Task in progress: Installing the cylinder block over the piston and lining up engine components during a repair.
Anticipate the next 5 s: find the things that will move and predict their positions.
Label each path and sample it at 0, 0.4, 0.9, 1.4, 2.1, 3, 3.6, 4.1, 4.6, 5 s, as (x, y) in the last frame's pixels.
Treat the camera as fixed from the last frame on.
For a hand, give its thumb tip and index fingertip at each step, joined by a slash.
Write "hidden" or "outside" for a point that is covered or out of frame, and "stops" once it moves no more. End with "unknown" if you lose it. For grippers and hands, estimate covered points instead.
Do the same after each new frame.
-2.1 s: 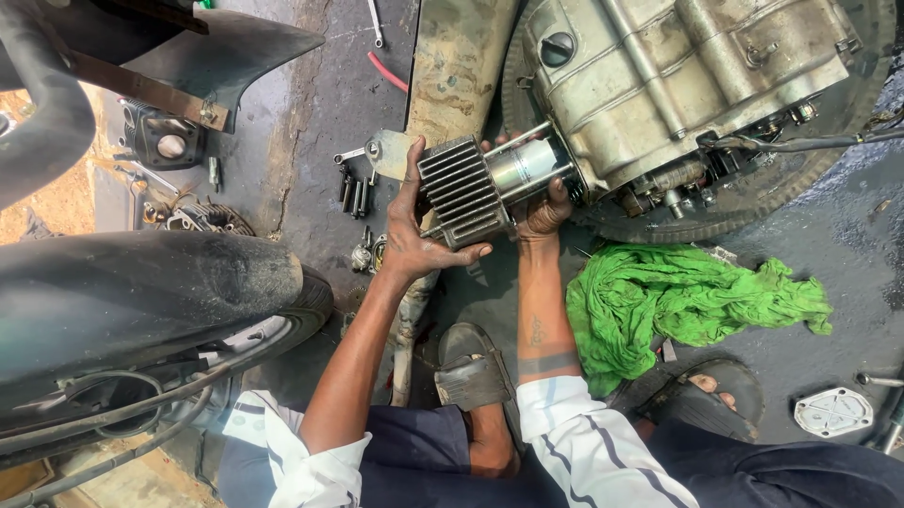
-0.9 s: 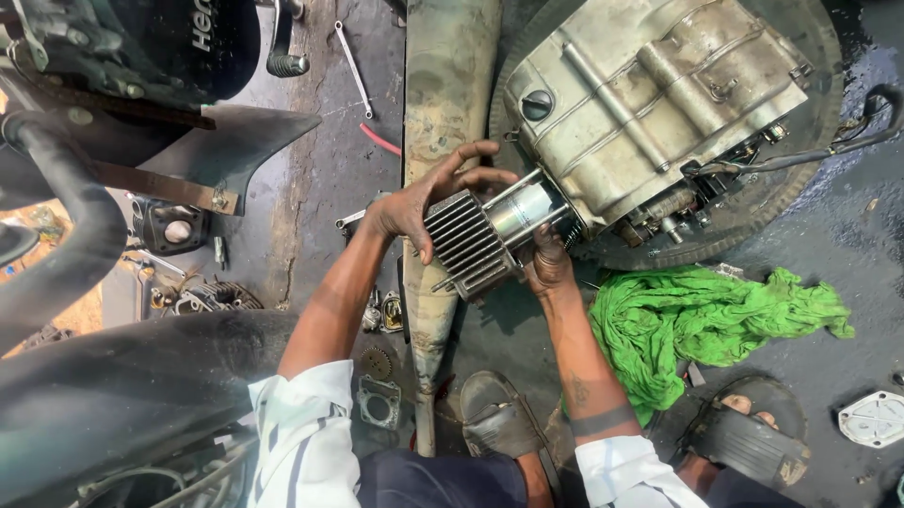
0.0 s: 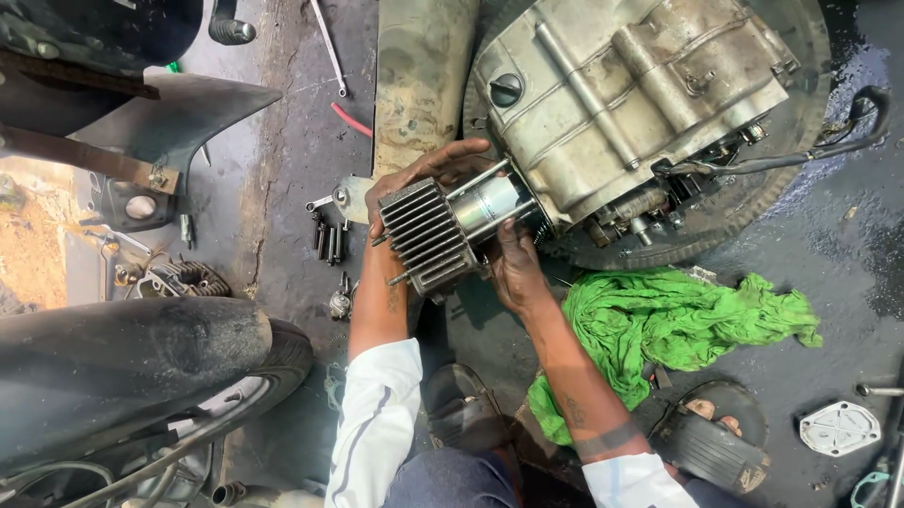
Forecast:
finned cylinder block: (429, 234) (435, 218) (432, 220) (432, 217) (432, 221) (432, 221) (433, 219) (431, 218) (425, 217) (421, 216)
left hand: (372, 233)/(484, 145) (380, 215)/(481, 132) (374, 218)/(470, 142) (371, 213)/(470, 136) (372, 217)/(464, 142) (374, 222)/(467, 143) (373, 216)/(465, 139) (371, 218)/(463, 135) (366, 218)/(454, 135) (363, 216)/(455, 133)
right hand: (515, 225)/(496, 205) (521, 227)/(528, 208) (506, 221)/(522, 198) (505, 220)/(522, 207) (505, 222)/(525, 216) (510, 222)/(525, 231) (511, 217)/(529, 229) (509, 215)/(532, 231) (510, 217)/(522, 210) (509, 211)/(516, 202)

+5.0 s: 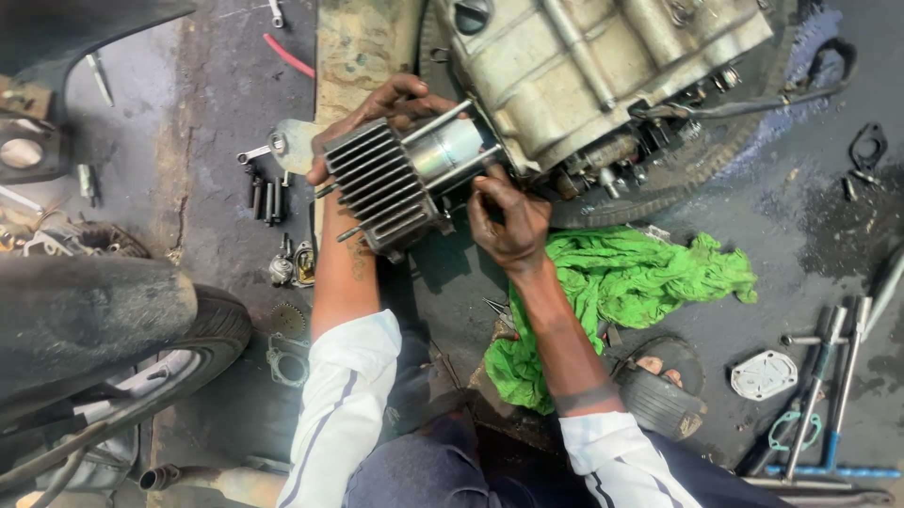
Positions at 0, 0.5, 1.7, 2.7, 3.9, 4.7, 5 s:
left hand: (312, 184)/(421, 89) (312, 180)/(424, 80) (318, 185)/(429, 85) (371, 233)/(293, 105) (415, 242)/(329, 110) (403, 266)/(344, 104) (394, 85)/(410, 78)
right hand: (477, 183)/(487, 174) (475, 175)/(481, 180) (385, 260)/(489, 165) (455, 183)/(430, 108) (455, 173)/(444, 114) (447, 175)/(435, 109) (459, 201)/(469, 211)

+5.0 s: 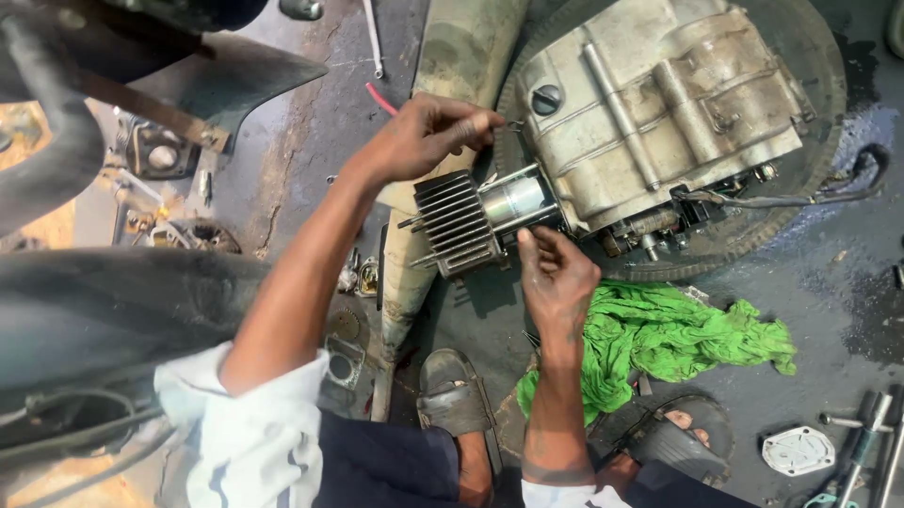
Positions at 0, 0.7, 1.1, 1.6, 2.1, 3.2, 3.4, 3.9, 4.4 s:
finned cylinder block: (458, 222) (437, 237) (439, 244) (440, 243) (434, 236) (425, 245) (425, 247) (412, 251) (410, 255)
left hand: (483, 130)/(496, 122) (478, 189)/(506, 172) (478, 189)/(507, 174) (483, 192)/(504, 172) (478, 188)/(505, 178) (473, 192)/(503, 182) (472, 195)/(500, 184) (462, 201)/(490, 189) (464, 204)/(489, 186)
right hand: (527, 234)/(534, 243) (416, 289)/(524, 232) (418, 288)/(529, 233) (421, 286)/(538, 232) (469, 303)/(532, 256) (497, 281)/(524, 265) (438, 300)/(531, 248) (400, 307)/(518, 235) (400, 308)/(513, 240)

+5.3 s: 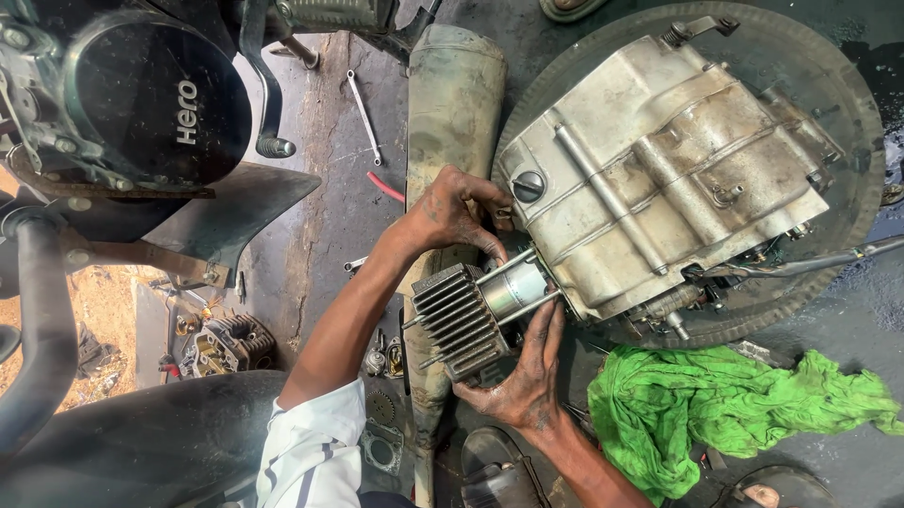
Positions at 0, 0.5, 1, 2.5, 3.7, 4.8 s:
finned cylinder block: (462, 320) (464, 320) (464, 321) (470, 324) (481, 313) (494, 309)
left hand: (504, 257)/(507, 208) (508, 258)/(513, 208) (508, 256)/(510, 211) (516, 264)/(519, 213) (519, 253)/(543, 229) (430, 241)/(525, 256)
right hand: (454, 382)/(553, 302) (454, 380)/(561, 297) (455, 379)/(558, 294) (460, 380)/(564, 306) (560, 311)/(572, 283) (571, 305)/(584, 277)

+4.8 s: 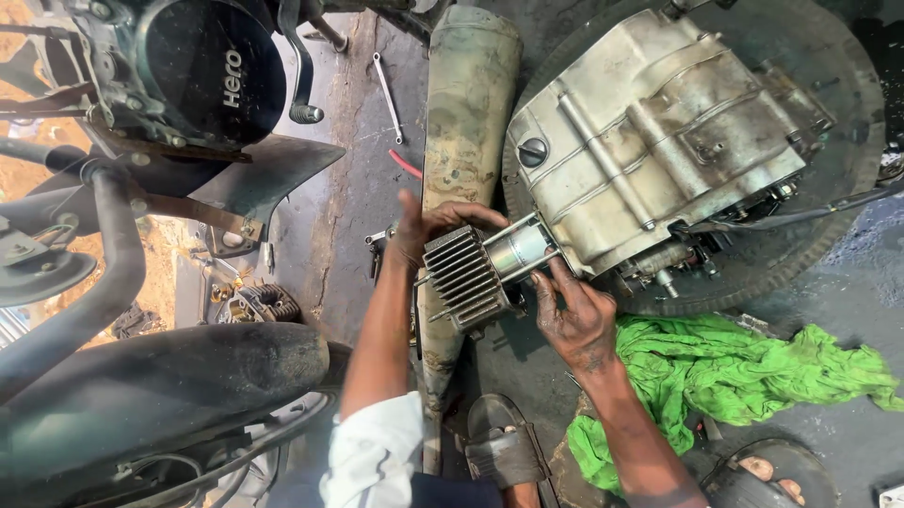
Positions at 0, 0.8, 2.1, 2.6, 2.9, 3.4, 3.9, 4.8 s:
finned cylinder block: (466, 277) (467, 264) (449, 265) (454, 266) (457, 267) stops
left hand: (407, 206)/(500, 230) (422, 272)/(499, 214) (442, 320)/(404, 214) (471, 320)/(411, 212) (474, 323)/(397, 223) (474, 325)/(411, 226) (476, 336)/(422, 228) (483, 324)/(425, 231)
right hand: (541, 279)/(553, 252) (537, 262)/(552, 237) (528, 276)/(541, 242) (526, 279)/(538, 239) (544, 279)/(560, 254) (529, 267)/(514, 208) (528, 269)/(525, 211) (528, 282)/(517, 232)

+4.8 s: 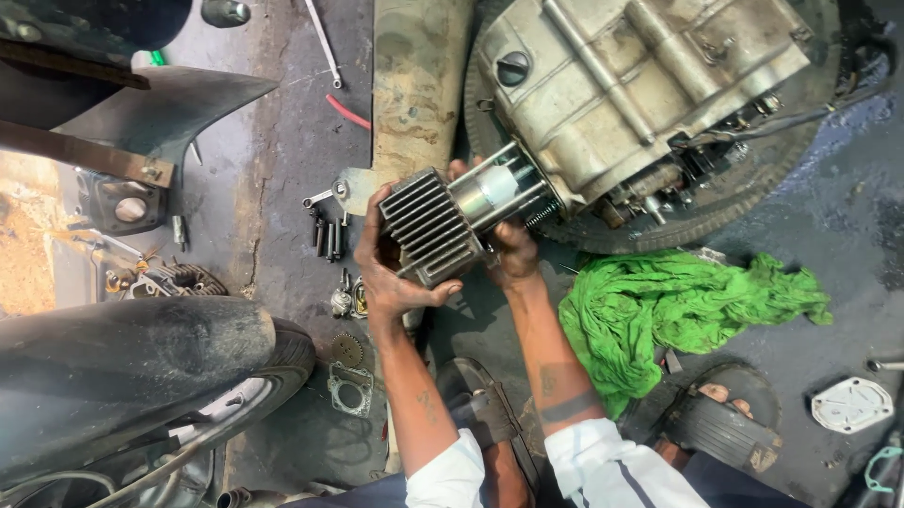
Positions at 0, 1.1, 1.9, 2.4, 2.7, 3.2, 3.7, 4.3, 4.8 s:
finned cylinder block: (431, 227) (431, 222) (438, 222) (437, 218) (439, 219) (436, 212) (434, 204) stops
left hand: (461, 284)/(389, 183) (463, 279)/(391, 184) (464, 275)/(387, 181) (469, 277)/(380, 178) (469, 271)/(378, 172) (466, 262)/(371, 165) (461, 260)/(371, 159) (470, 271)/(376, 155) (472, 259)/(389, 153)
right hand: (502, 237)/(485, 187) (517, 197)/(512, 222) (513, 201)/(491, 153) (508, 204)/(491, 143) (508, 206)/(487, 153) (502, 198)/(478, 138) (505, 192)/(470, 140) (529, 166)/(491, 129) (524, 164)/(489, 131)

